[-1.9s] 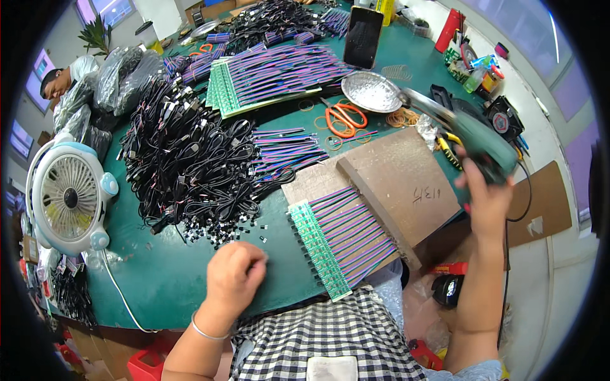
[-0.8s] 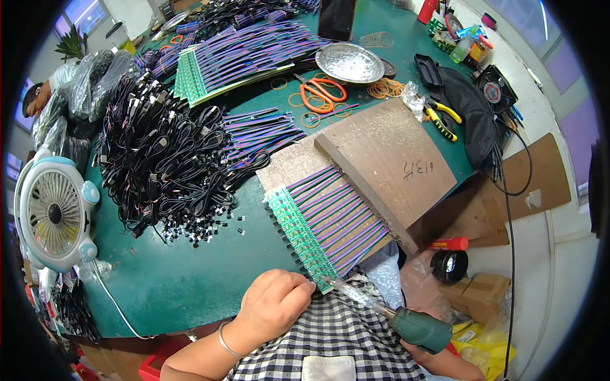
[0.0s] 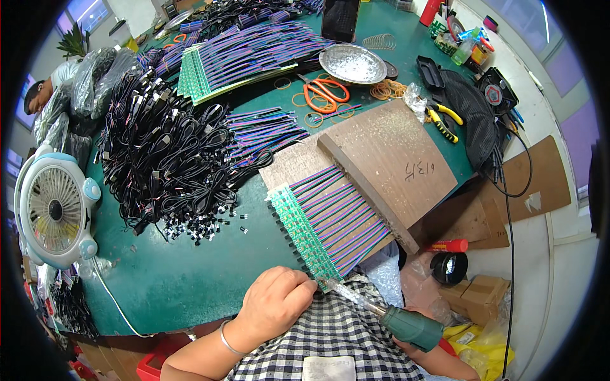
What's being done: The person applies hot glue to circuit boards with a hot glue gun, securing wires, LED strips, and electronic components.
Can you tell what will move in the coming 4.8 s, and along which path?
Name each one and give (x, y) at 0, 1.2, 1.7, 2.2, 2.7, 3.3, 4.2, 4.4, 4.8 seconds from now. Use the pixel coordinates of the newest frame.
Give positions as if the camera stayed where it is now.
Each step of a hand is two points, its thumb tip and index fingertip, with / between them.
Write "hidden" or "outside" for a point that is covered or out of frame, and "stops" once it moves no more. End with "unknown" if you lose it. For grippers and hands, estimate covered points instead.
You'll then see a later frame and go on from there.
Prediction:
green soldering gun: (404, 324) (404, 326) (405, 326) (462, 264) (469, 133) (478, 224) (409, 241) (361, 234) (343, 234)
coiled black USB cable: hidden hidden hidden hidden hidden (217, 186) (304, 294) (313, 292) (316, 283)
left hand: (306, 294)/(312, 286) (306, 294)/(311, 286) (306, 292)/(311, 286) (306, 289)/(311, 281) (310, 285)/(306, 283) (226, 191)/(215, 177) (305, 281)/(300, 276) (312, 293)/(309, 285) (316, 278)/(312, 279)
right hand: (384, 340)/(394, 316) (391, 339)/(398, 314) (386, 344)/(399, 313) (440, 280)/(439, 254) (464, 152)/(458, 138) (470, 238)/(465, 220) (377, 283)/(369, 269) (339, 285)/(334, 269) (325, 273)/(326, 258)

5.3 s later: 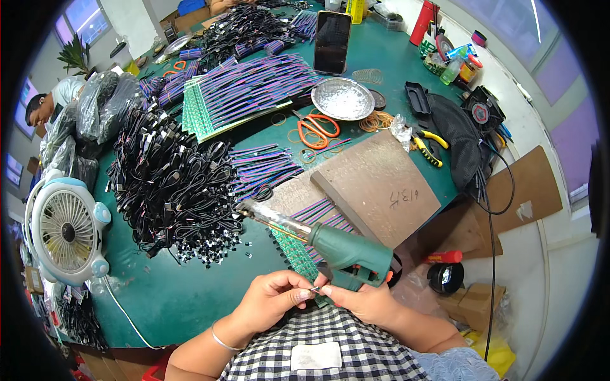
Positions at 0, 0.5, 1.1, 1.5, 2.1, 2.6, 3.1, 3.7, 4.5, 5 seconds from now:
green soldering gun: (340, 250) (346, 249) (337, 251) (390, 254) (388, 269) (379, 274) (374, 278) (383, 274) (384, 270) (381, 277)
coiled black USB cable: (312, 293) (301, 293) (299, 288) (266, 239) hidden hidden hidden hidden hidden hidden
left hand: (308, 291)/(309, 292) (313, 295)/(305, 292) (312, 290)/(309, 289) (262, 246)/(259, 240) (267, 236)/(263, 231) (275, 231)/(271, 227) (274, 234)/(272, 229) (274, 234)/(272, 228) (272, 232)/(274, 227) (270, 239)/(277, 233)
right hand: (324, 287)/(321, 275) (325, 281)/(327, 270) (322, 284)/(327, 262) (365, 284)/(359, 276) (371, 290)/(365, 273) (365, 295)/(364, 272) (356, 294)/(357, 287) (358, 294)/(360, 280) (369, 292)/(373, 264) (368, 299)/(367, 275)

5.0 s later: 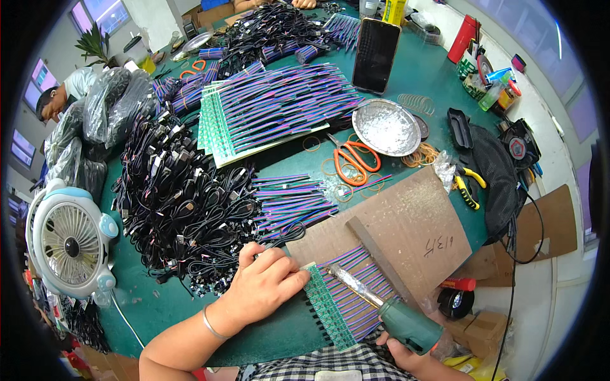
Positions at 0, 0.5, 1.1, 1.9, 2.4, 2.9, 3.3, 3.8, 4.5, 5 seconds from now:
green soldering gun: (402, 320) (396, 323) (393, 325) (420, 311) (431, 310) (433, 306) (409, 326) (401, 324) (398, 323) (414, 320)
left hand: (294, 282)/(303, 277) (294, 282)/(303, 277) (293, 283)/(305, 277) (298, 270)/(304, 261) (305, 269)/(311, 262) (303, 269)/(312, 259) (302, 294)/(312, 281) stops
right hand: (386, 342)/(389, 317) (378, 340)/(379, 339) (377, 340)/(379, 339) (402, 334)/(401, 308) (410, 333)/(408, 307) (415, 331)/(414, 304) (384, 342)/(390, 328) (383, 343)/(391, 323) (379, 341)/(387, 328) (387, 339)/(388, 335)

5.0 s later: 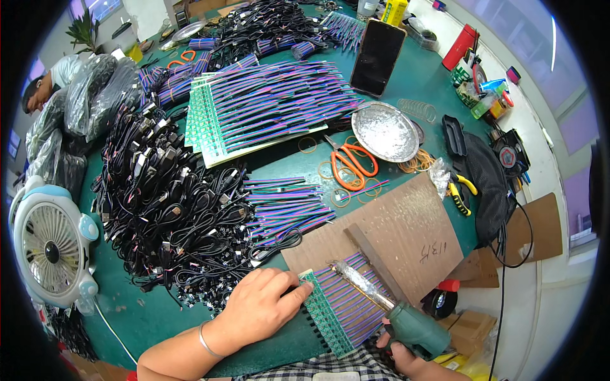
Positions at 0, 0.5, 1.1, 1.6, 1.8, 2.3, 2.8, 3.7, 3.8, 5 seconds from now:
green soldering gun: (411, 325) (437, 315) (434, 320) (437, 320) (436, 317) (435, 320) (432, 319) (369, 317) (365, 317) (368, 310)
coiled black USB cable: (292, 288) (256, 300) stops
coiled black USB cable: hidden hidden (253, 255) (241, 275) (221, 314) (201, 338) (216, 330) (332, 352) (334, 354) (329, 348)
left hand: (298, 301)/(310, 289) (248, 276)/(253, 262) (253, 260)/(252, 251) (228, 285)/(225, 286) (206, 330)/(201, 333) (254, 311)/(246, 301) (282, 332)/(279, 329) (321, 353)/(324, 353) (324, 353)/(328, 353) (334, 350)/(329, 346)
right hand: (385, 344)/(386, 340) (414, 341)/(414, 315) (414, 344)/(409, 321) (418, 343)/(415, 319) (418, 340)/(411, 318) (414, 345)/(408, 320) (412, 345)/(404, 318) (344, 356)/(345, 340) (342, 356)/(342, 339) (345, 348)/(349, 336)

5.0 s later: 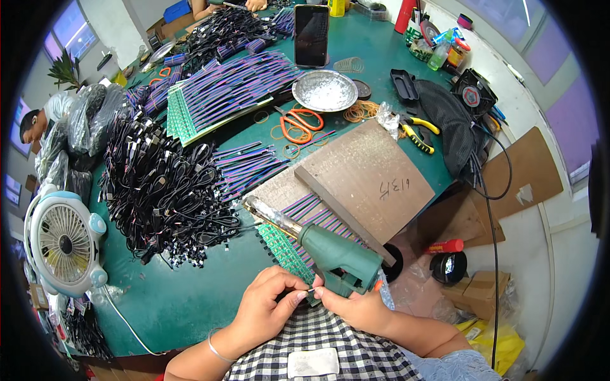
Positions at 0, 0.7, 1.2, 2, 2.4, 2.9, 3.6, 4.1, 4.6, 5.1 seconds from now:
green soldering gun: (332, 251) (337, 245) (350, 238) (378, 251) (390, 274) (378, 278) (373, 275) (383, 269) (378, 278) (368, 279)
coiled black USB cable: (298, 293) (307, 291) (311, 292) (267, 257) hidden hidden hidden hidden hidden hidden
left hand: (304, 295)/(298, 291) (293, 299)/(303, 290) (297, 300)/(303, 290) (258, 264)/(264, 254) (256, 242)/(262, 233) (260, 240)/(264, 233) (262, 240)/(266, 234) (260, 241)/(263, 234) (263, 247)/(268, 239) (262, 249)/(268, 240)
right hand: (315, 294)/(317, 280) (320, 289)/(322, 275) (327, 286)/(326, 276) (356, 283)/(343, 279) (375, 299)/(371, 287) (360, 295)/(360, 287) (355, 296)/(354, 286) (369, 291)/(370, 263) (368, 299)/(364, 278) (358, 297)/(355, 293)

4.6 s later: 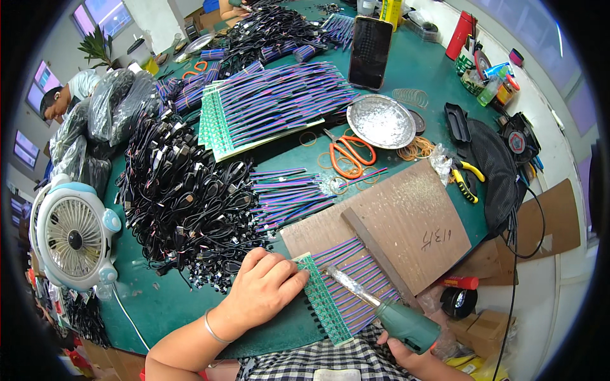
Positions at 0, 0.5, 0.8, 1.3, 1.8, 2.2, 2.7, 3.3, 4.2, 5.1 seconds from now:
green soldering gun: (401, 322) (391, 322) (402, 323) (434, 301) (432, 305) (434, 300) (426, 302) (404, 280) (365, 272) (352, 301)
coiled black USB cable: hidden hidden hidden (277, 277) (248, 281) stops
coiled black USB cable: hidden hidden hidden hidden (204, 237) (186, 233) (300, 315) (174, 261) (324, 319) (328, 329)
left hand: (295, 283)/(302, 276) (294, 285)/(301, 276) (294, 285)/(301, 276) (276, 301)/(285, 288) (200, 247)/(204, 239) (176, 233)/(179, 222) (296, 315)/(300, 311) (176, 247)/(176, 249) (323, 313)/(323, 310) (332, 319)/(330, 316)
right hand: (388, 341)/(387, 319) (378, 337)/(377, 334) (384, 337)/(384, 323) (418, 322)/(418, 297) (413, 328)/(413, 303) (417, 322)/(419, 296) (406, 332)/(392, 303) (366, 323)/(357, 310) (337, 318)/(341, 301) (336, 317)/(344, 292)

